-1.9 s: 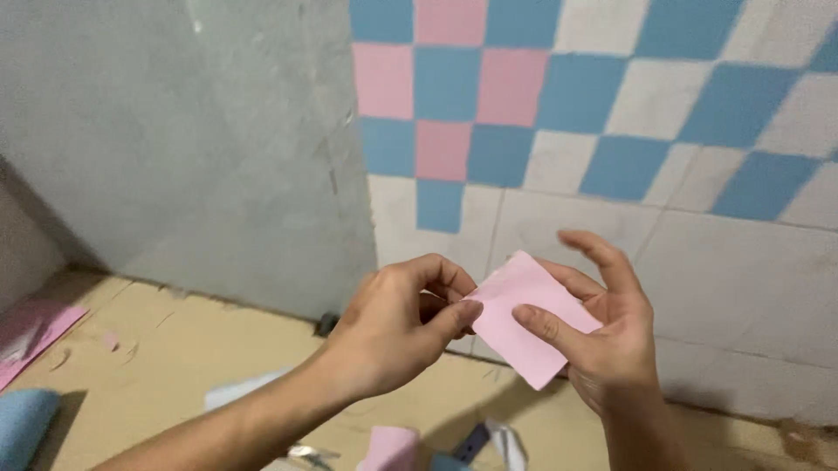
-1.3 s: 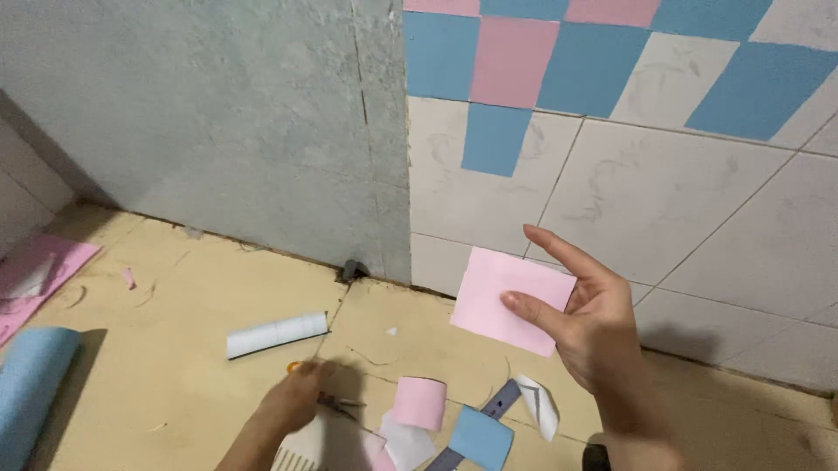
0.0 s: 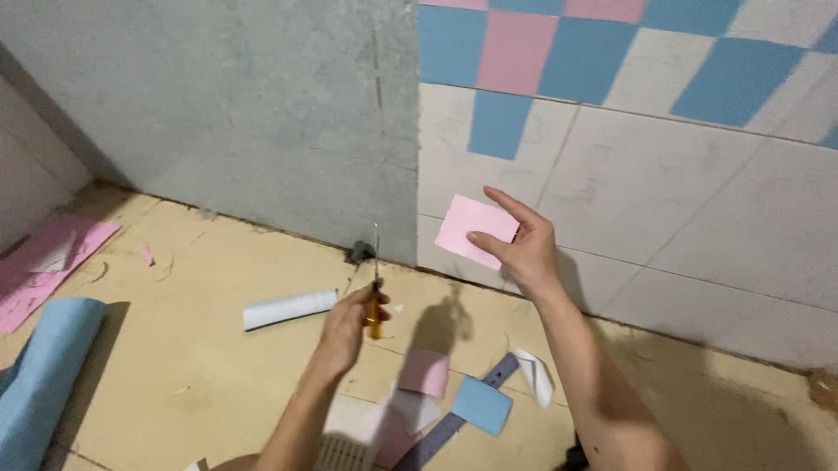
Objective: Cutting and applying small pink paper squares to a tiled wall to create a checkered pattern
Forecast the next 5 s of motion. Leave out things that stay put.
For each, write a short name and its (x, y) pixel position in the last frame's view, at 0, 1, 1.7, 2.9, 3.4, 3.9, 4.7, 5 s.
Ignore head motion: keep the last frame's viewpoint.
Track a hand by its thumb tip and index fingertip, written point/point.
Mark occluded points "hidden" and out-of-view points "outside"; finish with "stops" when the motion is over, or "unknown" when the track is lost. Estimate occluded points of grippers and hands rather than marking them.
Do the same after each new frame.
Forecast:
pink paper square: (477, 232) (464, 248) (457, 254) (459, 225) (445, 232) (507, 200) (442, 250) (454, 268)
orange-handled scissors: (376, 284) (404, 291) (391, 276) (393, 270) (396, 275) (397, 273) (419, 288) (423, 293)
left hand: (364, 309)/(390, 297) (405, 336)/(408, 284) (383, 305)/(372, 260) (389, 293)/(381, 258) (391, 298)/(390, 264) (390, 296)/(386, 264) (419, 328)/(416, 268) (422, 313)/(421, 269)
right hand: (463, 245)/(488, 190) (461, 262)/(465, 235) (447, 276)/(442, 254) (438, 273)/(438, 248) (440, 269)/(439, 262) (501, 233)/(502, 227) (479, 264)/(488, 281) (487, 285)/(474, 289)

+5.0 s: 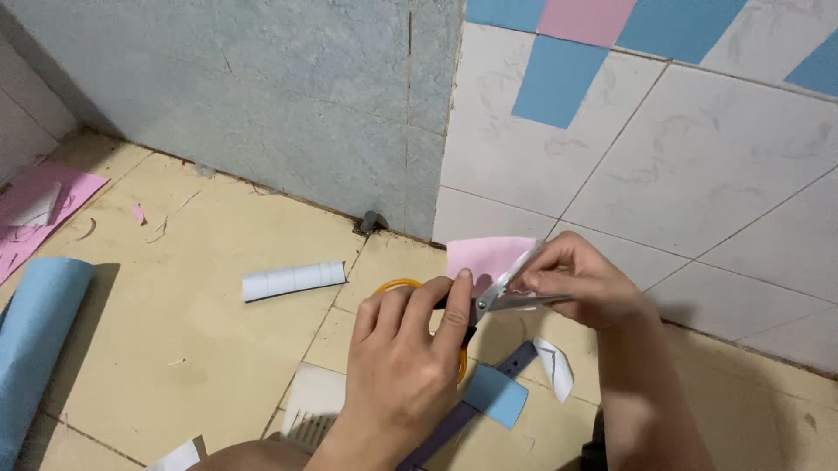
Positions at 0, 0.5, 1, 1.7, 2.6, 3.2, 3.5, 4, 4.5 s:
pink paper square: (492, 263) (486, 257) (496, 256) (515, 236) stops
orange-handled scissors: (475, 309) (467, 305) (461, 301) (451, 306) stops
left hand: (458, 319)/(462, 267) (451, 324)/(453, 265) (446, 324)/(448, 264) (450, 349)/(445, 279) (440, 345)/(449, 273) (447, 341)/(456, 271) stops
right hand: (532, 286)/(515, 289) (491, 297)/(489, 294) (511, 294)/(499, 291) (535, 257)/(542, 252) (518, 256)/(553, 248) stops

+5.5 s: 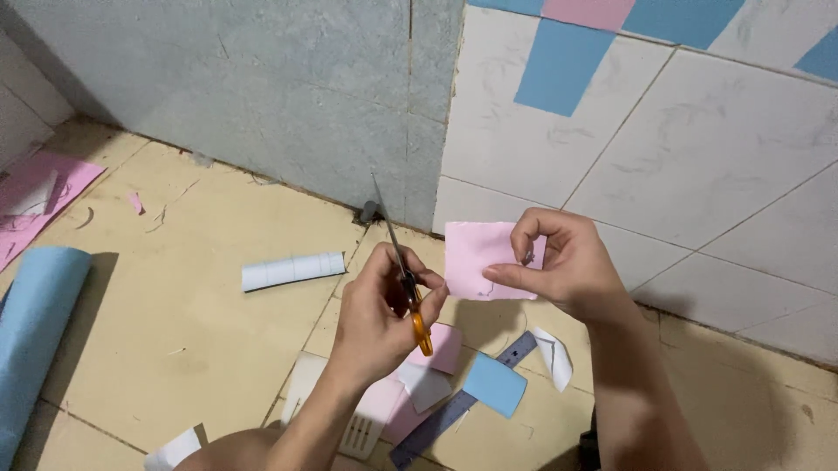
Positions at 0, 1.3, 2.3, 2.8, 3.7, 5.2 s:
pink paper square: (494, 260) (498, 279) (514, 247) (512, 249) (506, 250) (504, 252)
orange-handled scissors: (406, 275) (369, 257) (447, 297) (444, 296) (440, 292) (441, 288)
left hand: (448, 293)/(422, 275) (411, 274)/(391, 252) (448, 330)/(444, 255) (444, 330)/(443, 255) (441, 331)/(423, 249) (447, 313)/(434, 245)
right hand: (492, 281)/(525, 267) (494, 294)/(521, 274) (514, 264)/(552, 257) (513, 263)/(548, 258) (508, 266)/(546, 263) (500, 269)/(540, 264)

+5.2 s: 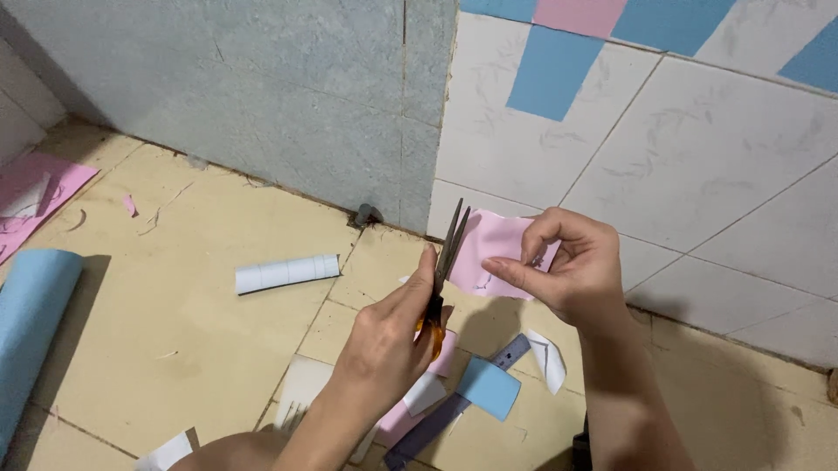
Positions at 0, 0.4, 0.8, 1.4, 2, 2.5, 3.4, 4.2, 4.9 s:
pink paper square: (499, 255) (497, 258) (495, 262) (495, 260) (483, 282) (477, 297) (494, 305) (500, 298) (546, 220)
orange-handled scissors: (436, 290) (436, 290) (435, 289) (434, 287) (371, 269) (377, 271) (368, 270) (376, 292) (371, 327)
left hand: (442, 316)/(429, 248) (441, 318)/(426, 248) (439, 313)/(426, 247) (437, 316)/(427, 248) (427, 301)/(405, 254) (426, 297)/(409, 263) (426, 296)/(397, 256) (444, 317)/(418, 274) (367, 361)/(359, 340)
right hand: (495, 272)/(534, 267) (494, 275)/(534, 268) (492, 276)/(531, 272) (492, 277)/(530, 272) (484, 297)/(516, 289) (480, 311)/(507, 300) (498, 315)/(519, 298) (504, 293)/(499, 277) (560, 223)/(571, 171)

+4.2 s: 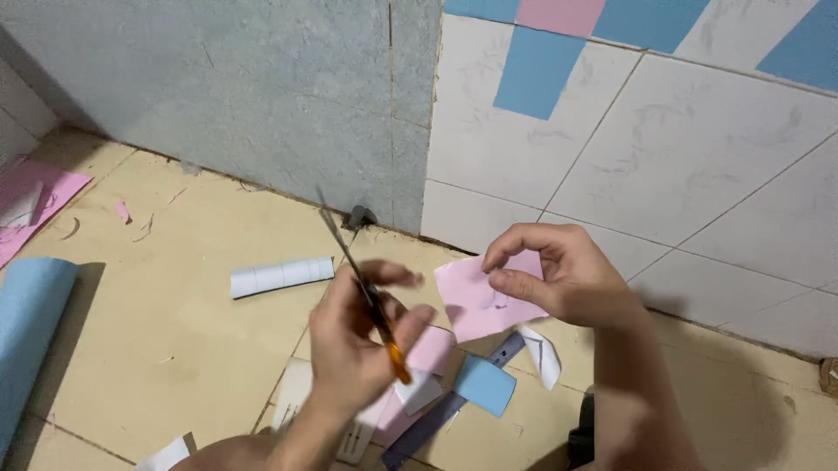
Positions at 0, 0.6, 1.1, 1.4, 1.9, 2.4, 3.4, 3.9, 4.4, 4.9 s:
pink paper square: (490, 294) (534, 217) (698, 198) (795, 217) outside outside outside outside outside outside
orange-handled scissors: (367, 290) (366, 324) hidden hidden hidden hidden hidden hidden hidden hidden
left hand: (434, 314)/(407, 272) (363, 357)/(355, 337) (446, 303)/(452, 282) (643, 285)/(644, 231) outside outside outside outside outside outside
right hand: (493, 289)/(489, 273) (548, 219)/(558, 167) (713, 217)/(812, 122) (824, 240)/outside outside outside outside outside outside outside

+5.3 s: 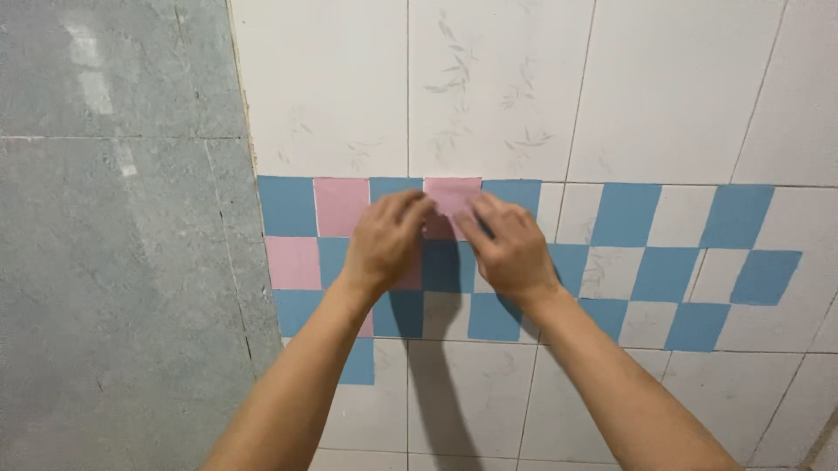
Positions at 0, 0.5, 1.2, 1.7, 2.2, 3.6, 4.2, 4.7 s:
pink paper square: (452, 207) (449, 203) (446, 217) (447, 210) (449, 210) (465, 226) (464, 258) (458, 236)
left hand: (419, 222)/(431, 199) (428, 216)/(434, 178) (437, 208)/(432, 193) (434, 206)/(428, 168) (430, 204)/(433, 167) (450, 234)/(419, 192) (442, 262)/(446, 250) (445, 237)/(436, 245)
right hand: (469, 228)/(461, 216) (459, 268)/(454, 236) (470, 201)/(467, 192) (477, 229)/(485, 182) (472, 231)/(477, 212) (478, 235)/(494, 214) (474, 262)/(505, 194) (472, 224)/(491, 187)

